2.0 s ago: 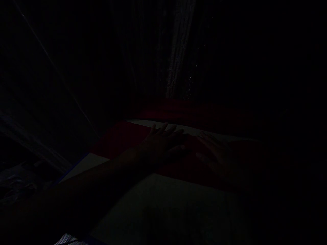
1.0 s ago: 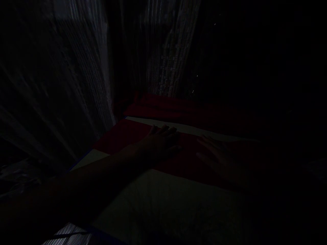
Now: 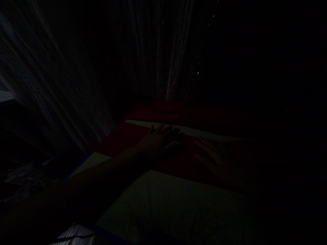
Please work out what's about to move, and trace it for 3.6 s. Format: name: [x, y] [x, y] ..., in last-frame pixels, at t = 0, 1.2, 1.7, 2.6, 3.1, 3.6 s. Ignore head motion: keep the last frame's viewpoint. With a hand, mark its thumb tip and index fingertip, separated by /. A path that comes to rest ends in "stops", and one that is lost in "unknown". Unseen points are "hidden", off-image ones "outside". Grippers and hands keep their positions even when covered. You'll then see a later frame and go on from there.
right hand: [195, 155]/[194, 142] [200, 150]/[198, 138] [200, 150]/[198, 139] [198, 153]/[198, 138] [199, 152]/[199, 138] [197, 153]/[196, 138]

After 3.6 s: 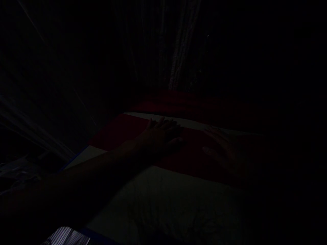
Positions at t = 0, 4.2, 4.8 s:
left hand: [184, 140]/[182, 127] [186, 129]/[189, 120] [201, 150]/[196, 132]
right hand: [202, 148]/[201, 132] [204, 142]/[200, 130] [207, 144]/[205, 132]

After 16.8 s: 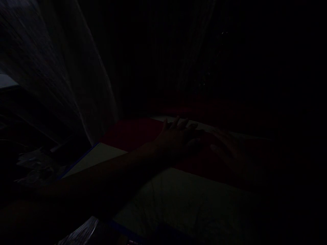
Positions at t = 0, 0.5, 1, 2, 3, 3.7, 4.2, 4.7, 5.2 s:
left hand: [202, 144]/[198, 129] [202, 144]/[201, 129] [204, 145]/[198, 130] [206, 151]/[200, 132] [205, 147]/[199, 129] [206, 148]/[200, 129] [202, 147]/[199, 132] [204, 150]/[200, 133] [204, 149]/[200, 132]

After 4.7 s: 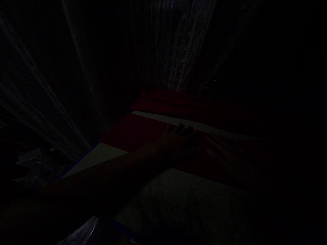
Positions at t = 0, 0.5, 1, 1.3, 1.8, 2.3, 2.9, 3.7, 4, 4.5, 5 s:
left hand: [205, 151]/[201, 134] [205, 150]/[201, 132] [205, 150]/[201, 133] [204, 149]/[202, 133] [204, 146]/[200, 130] [205, 147]/[202, 130] [208, 148]/[204, 131] [210, 156]/[204, 137] [204, 152]/[200, 135] [138, 132]/[143, 129] [166, 139]/[170, 127]

